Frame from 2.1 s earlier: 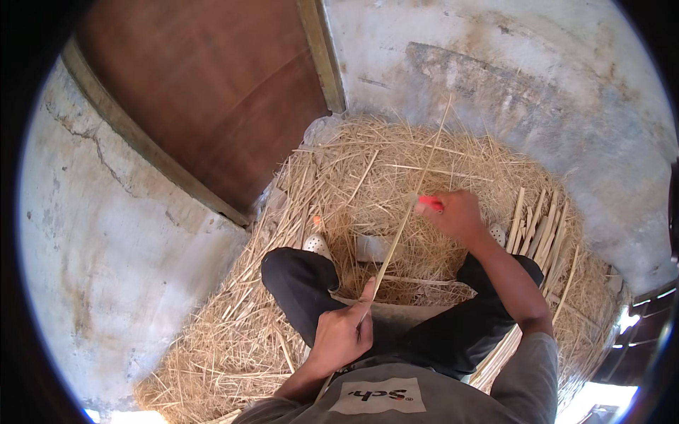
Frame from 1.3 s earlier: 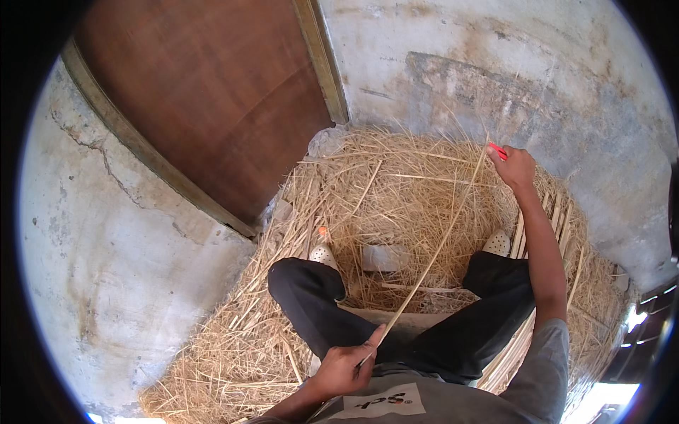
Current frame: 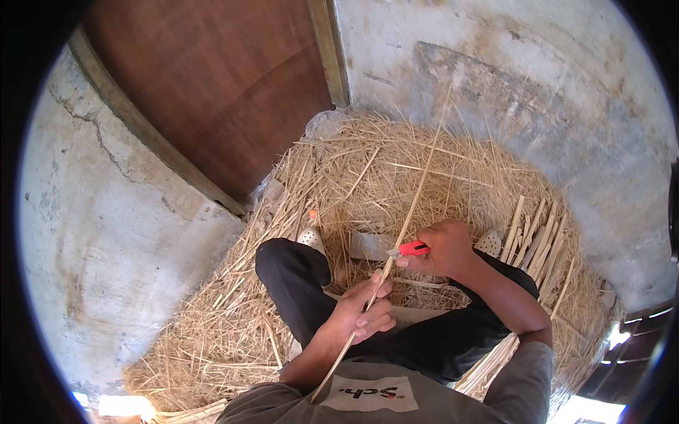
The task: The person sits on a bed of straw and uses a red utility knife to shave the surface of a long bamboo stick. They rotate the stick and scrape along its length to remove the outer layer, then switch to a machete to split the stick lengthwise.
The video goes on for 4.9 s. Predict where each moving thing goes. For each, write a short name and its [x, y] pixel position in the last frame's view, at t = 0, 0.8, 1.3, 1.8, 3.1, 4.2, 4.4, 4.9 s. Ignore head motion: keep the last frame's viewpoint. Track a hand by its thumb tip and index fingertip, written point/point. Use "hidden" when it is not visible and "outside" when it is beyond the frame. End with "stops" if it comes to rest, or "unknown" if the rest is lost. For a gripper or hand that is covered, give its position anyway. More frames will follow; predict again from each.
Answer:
long bamboo stick: [399, 242] [394, 241] [406, 243] [436, 261] [405, 240] [393, 232] [392, 240] [395, 241]
red utility knife: [414, 248] [424, 219] [442, 196] [506, 157] [454, 163] [429, 232] [424, 219] [435, 186]
left hand: [373, 272]/[379, 295] [367, 290]/[373, 315] [373, 300]/[376, 326] [383, 337]/[380, 357] [373, 310]/[375, 326] [368, 305]/[374, 312] [369, 310]/[374, 319] [373, 318]/[372, 324]
right hand: [401, 255]/[429, 240] [404, 242]/[435, 235] [432, 189]/[454, 195] [503, 150]/[515, 163] [431, 173]/[459, 182] [420, 233]/[438, 225] [405, 240]/[433, 228] [423, 185]/[445, 189]

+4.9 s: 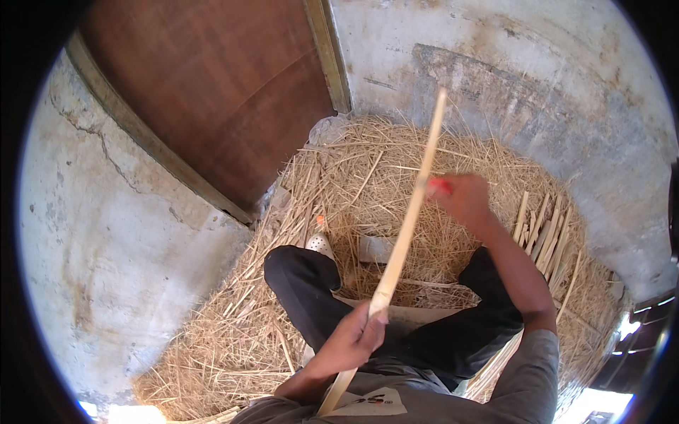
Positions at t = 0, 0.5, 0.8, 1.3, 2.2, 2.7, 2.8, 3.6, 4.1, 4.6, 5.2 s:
long bamboo stick: [403, 242] [402, 240] [421, 250] [421, 251] [400, 234] [403, 237] [406, 240] [436, 264] [404, 231] [408, 236] [420, 244]
red utility knife: [439, 185] [439, 197] [477, 154] [517, 154] [435, 202] [437, 197] [453, 171] [504, 138] [498, 156] [432, 226] [467, 157]
left hand: [386, 318]/[385, 324] [383, 322]/[383, 328] [392, 332]/[391, 336] [386, 328]/[393, 332] [386, 311]/[388, 314] [388, 315]/[388, 316] [388, 319]/[389, 319] [396, 349]/[398, 345] [377, 309]/[384, 315] [381, 306]/[387, 321] [385, 322]/[389, 337]
right hand: [428, 186]/[449, 188] [423, 201]/[451, 198] [464, 148]/[482, 158] [506, 144]/[515, 167] [418, 216]/[450, 208] [423, 202]/[450, 195] [433, 184]/[455, 181] [495, 131]/[506, 148] [481, 153]/[492, 170] [416, 238]/[444, 228] [448, 163]/[465, 165]

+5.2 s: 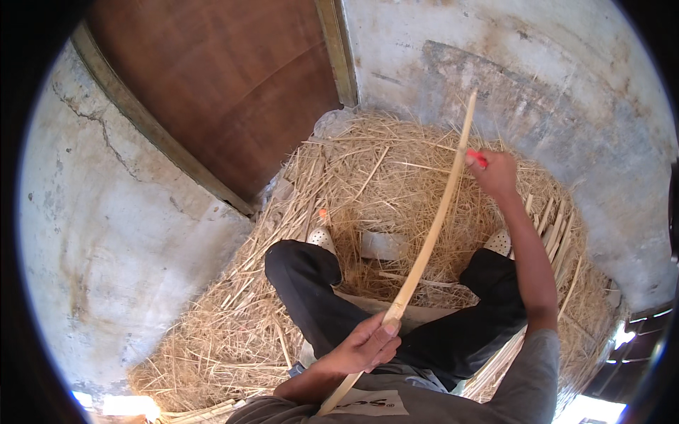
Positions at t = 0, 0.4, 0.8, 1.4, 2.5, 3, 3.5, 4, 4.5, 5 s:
long bamboo stick: [430, 244] [433, 267] [380, 261] [413, 228] [408, 238] [394, 216] [423, 232] [422, 237] [419, 244] [429, 248]
red utility knife: [477, 158] [505, 151] [529, 165] [435, 210] [444, 187] [462, 200] [447, 222] [445, 229] [458, 207] [486, 171]
left hand: [391, 322]/[394, 337] [385, 340]/[390, 349] [354, 335]/[359, 340] [391, 301]/[397, 279] [370, 317]/[376, 291] [371, 301]/[370, 266] [390, 311]/[390, 279] [377, 330]/[384, 298] [377, 337]/[382, 298] [373, 343]/[380, 328]
right hand: [459, 163]/[475, 165] [496, 146]/[508, 153] [524, 157]/[533, 176] [419, 227]/[450, 218] [436, 185]/[461, 188] [438, 213]/[466, 216] [431, 230]/[462, 221] [438, 217]/[457, 211] [441, 217]/[471, 217] [464, 179]/[481, 182]

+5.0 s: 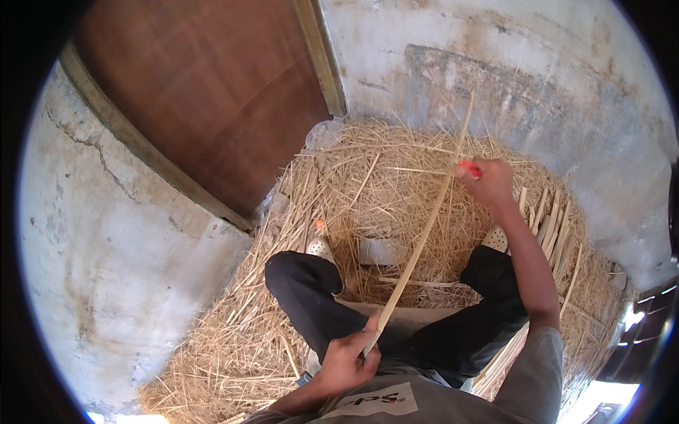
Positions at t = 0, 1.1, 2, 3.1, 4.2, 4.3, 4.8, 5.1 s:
long bamboo stick: [419, 249] [399, 253] [411, 253] [439, 207] [425, 196] [418, 189] [434, 194] [402, 209]
red utility knife: [470, 169] [422, 236] [451, 170] [467, 156] [415, 207] [438, 177] [471, 158] [431, 193]
left hand: [373, 346]/[378, 331] [372, 324]/[385, 307] [378, 341]/[390, 321] [407, 287]/[403, 268] [361, 247]/[364, 257] [366, 262]/[376, 271] [406, 258]/[423, 251] [399, 246]/[404, 231]
right hand: [449, 178]/[467, 179] [413, 248]/[441, 232] [438, 174]/[458, 176] [447, 154]/[443, 173] [420, 205]/[420, 194] [430, 179]/[443, 174] [451, 155]/[452, 163] [418, 200]/[439, 198]

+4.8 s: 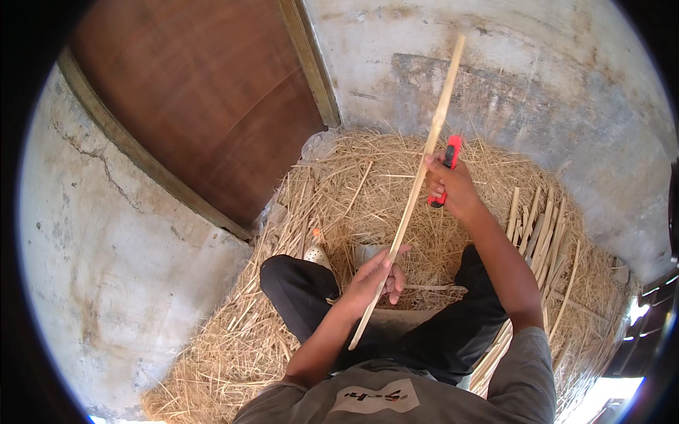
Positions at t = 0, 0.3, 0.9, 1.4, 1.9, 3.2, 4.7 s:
long bamboo stick: [414, 196] [384, 212] [384, 231] [382, 239] [370, 240] [366, 256] [366, 252]
red utility knife: [450, 159] [412, 195] [407, 205] [406, 188] [397, 211] [395, 216] [392, 221]
left hand: [389, 258]/[406, 251] [381, 247]/[388, 233] [384, 269]/[382, 249] [385, 268]/[382, 249] [370, 275]/[372, 260] [366, 289]/[366, 271] [351, 295]/[361, 281]
right hand: [429, 157]/[431, 166] [398, 203]/[421, 200] [394, 218]/[425, 203] [394, 200]/[419, 188] [387, 195]/[413, 220] [387, 198]/[407, 222] [389, 207]/[406, 236]

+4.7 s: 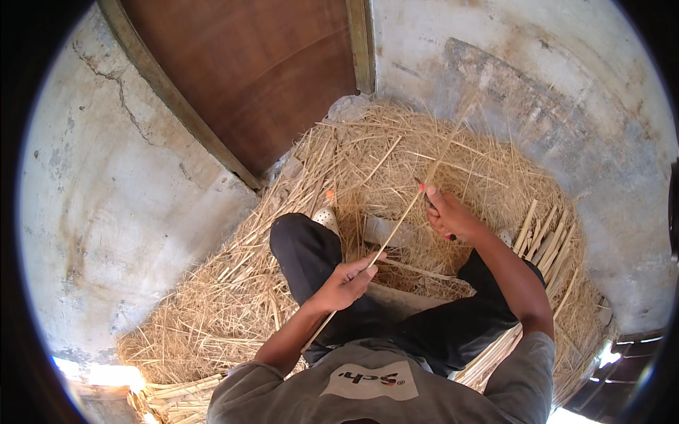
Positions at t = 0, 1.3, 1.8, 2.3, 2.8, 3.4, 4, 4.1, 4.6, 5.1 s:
long bamboo stick: [397, 227] [403, 199] [330, 169] [383, 184] [385, 158] [382, 165] [386, 156] [398, 163] [404, 160] [384, 152]
machete: hidden [498, 306] [502, 305] [517, 313] [517, 272] [394, 239] [397, 240] [397, 241] [401, 237] [407, 256]
left hand: [373, 269]/[384, 255] [383, 207]/[395, 224] [340, 169]/[350, 194] [391, 178]/[396, 184] [374, 127]/[393, 144] [363, 113]/[381, 137] [371, 101]/[384, 125] [391, 104]/[398, 128] [388, 107]/[399, 132] [355, 107]/[372, 131]
right hand: [431, 186]/[439, 220] [463, 332]/[468, 338] [470, 332]/[478, 331] [500, 331]/[499, 333] [470, 312]/[476, 304] [382, 290]/[392, 282] [391, 285]/[392, 281] [390, 286]/[391, 282] [393, 277]/[396, 272] [404, 276]/[406, 279]

